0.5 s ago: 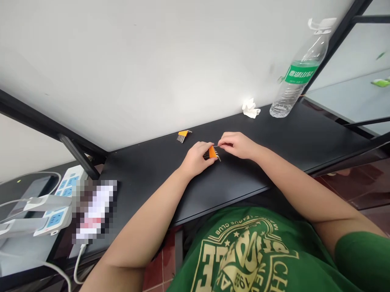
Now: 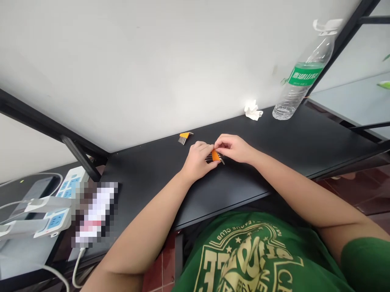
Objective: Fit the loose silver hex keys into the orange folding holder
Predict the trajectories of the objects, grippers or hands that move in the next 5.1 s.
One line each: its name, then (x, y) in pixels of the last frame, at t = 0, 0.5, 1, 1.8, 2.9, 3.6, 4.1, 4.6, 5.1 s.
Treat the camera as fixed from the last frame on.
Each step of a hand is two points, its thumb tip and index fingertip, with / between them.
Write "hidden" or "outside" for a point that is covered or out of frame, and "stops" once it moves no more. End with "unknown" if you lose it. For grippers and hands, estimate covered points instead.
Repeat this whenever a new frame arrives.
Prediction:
orange holder with hex keys: (216, 156) (214, 155) (213, 153) (218, 134) stops
orange hex key holder: (185, 135) (185, 135) (185, 135) (185, 135) (196, 153) (203, 152) stops
left hand: (218, 160)/(217, 151) (217, 159)/(218, 148) (217, 158)/(216, 145) (191, 135)/(185, 130) (200, 158)/(196, 151) (208, 158)/(202, 148) (208, 159)/(204, 149) stops
right hand: (216, 150)/(217, 151) (213, 147)/(218, 152) (214, 157)/(213, 150) (224, 137)/(224, 129) (221, 142)/(224, 132) (212, 154)/(210, 151) (211, 158)/(206, 152) (212, 154)/(210, 155) (216, 154)/(214, 154)

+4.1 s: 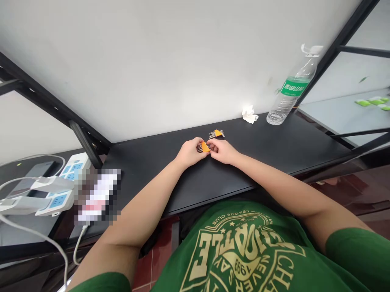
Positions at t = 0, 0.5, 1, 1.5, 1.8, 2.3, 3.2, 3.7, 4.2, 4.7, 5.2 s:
long silver hex key: hidden hidden hidden hidden hidden hidden (216, 145) (219, 146) (213, 152) stops
left hand: (208, 153)/(204, 145) (208, 152)/(204, 145) (208, 153)/(205, 147) (209, 154)/(206, 146) (210, 154)/(207, 144) (212, 154)/(209, 146) (204, 150)/(200, 147) (204, 151)/(201, 147) (204, 150)/(201, 147) (213, 153)/(214, 143) (212, 153)/(211, 143)
right hand: (211, 153)/(206, 147) (211, 149)/(210, 150) (215, 149)/(214, 150) (215, 149)/(212, 149) (215, 147)/(215, 153) (217, 145)/(217, 152) (219, 136)/(225, 144) (228, 140)/(233, 145) (224, 150)/(223, 148) (210, 145)/(212, 150) (213, 143)/(216, 148)

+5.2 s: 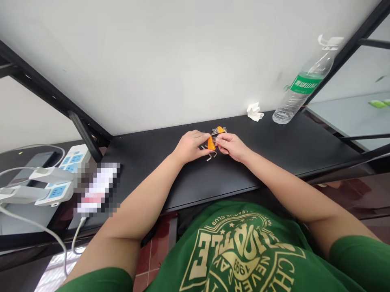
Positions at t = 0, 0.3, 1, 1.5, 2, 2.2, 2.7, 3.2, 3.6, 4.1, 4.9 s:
orange hex key holder: (211, 144) (202, 141) (209, 151) (213, 152) (222, 158) (223, 160) (198, 143) (200, 144) (201, 146) (208, 147) (203, 143)
large silver hex key: (210, 157) (210, 157) hidden hidden hidden hidden (214, 147) (215, 151) (212, 146) (212, 152) hidden
bunch of small silver hex keys: (215, 140) (215, 136) (226, 141) (225, 142) (225, 142) (225, 142) (225, 142) (225, 142) hidden hidden hidden
left hand: (213, 150)/(213, 140) (203, 146)/(203, 137) (212, 160)/(211, 155) (217, 162)/(217, 155) (224, 168)/(227, 158) (225, 170)/(229, 159) (201, 149)/(201, 145) (203, 151)/(199, 146) (204, 152)/(200, 149) (210, 153)/(207, 147) (204, 149)/(206, 137)
right hand: (215, 140)/(218, 146) (220, 132)/(223, 140) (230, 139)/(232, 144) (234, 139)/(230, 137) (230, 145)/(226, 146) (227, 146)/(223, 147) (223, 148)/(223, 149) (225, 150)/(224, 150) (222, 143)/(221, 148) (214, 150)/(216, 147) (223, 147)/(222, 148)

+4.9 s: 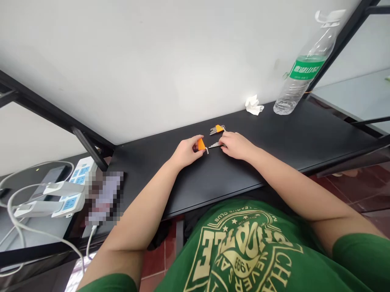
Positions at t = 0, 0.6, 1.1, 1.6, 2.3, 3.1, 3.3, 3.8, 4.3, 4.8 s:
orange hex key holder: (201, 144) (201, 145) (203, 148) (208, 150) (209, 154) (210, 154) (210, 153) (210, 151) (206, 147) (207, 146)
left hand: (203, 151)/(204, 138) (203, 151)/(204, 137) (206, 152)/(207, 139) (212, 156)/(211, 151) (145, 168)/(129, 158) (204, 162)/(204, 149) (210, 158)/(210, 149) (210, 158)/(210, 146) (207, 152)/(210, 140) (209, 152)/(210, 138)
right hand: (222, 147)/(221, 147) (223, 145)/(221, 148) (218, 146)/(214, 149) (213, 154)/(213, 149) (213, 156)/(211, 152) (224, 144)/(223, 147) (226, 147)/(226, 148) (226, 142)/(227, 147) (221, 146)/(217, 147) (222, 143)/(216, 145)

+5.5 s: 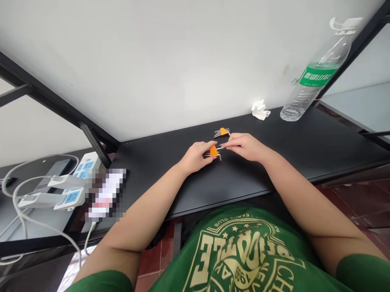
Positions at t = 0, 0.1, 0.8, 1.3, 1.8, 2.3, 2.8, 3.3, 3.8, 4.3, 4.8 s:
right hand: (228, 147)/(221, 149) (227, 147)/(221, 149) (218, 151)/(220, 153) (218, 156)/(219, 154) (225, 149)/(222, 150) (231, 152)/(231, 154) (225, 149)/(221, 152) (226, 145)/(222, 145) (228, 145)/(227, 147) (231, 145)/(232, 150) (226, 147)/(223, 150)

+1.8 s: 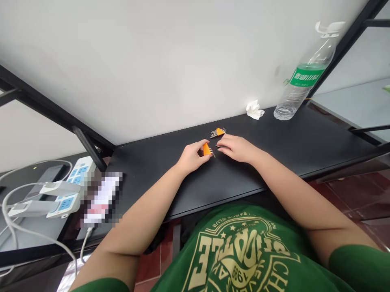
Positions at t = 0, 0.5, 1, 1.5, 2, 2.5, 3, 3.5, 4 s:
right hand: (221, 149)/(219, 150) (227, 152)/(228, 154) (221, 149)/(218, 152) (223, 145)/(218, 145) (225, 145)/(223, 147) (227, 145)/(228, 150) (222, 147)/(220, 150) (219, 146)/(218, 150) (216, 149)/(214, 148)

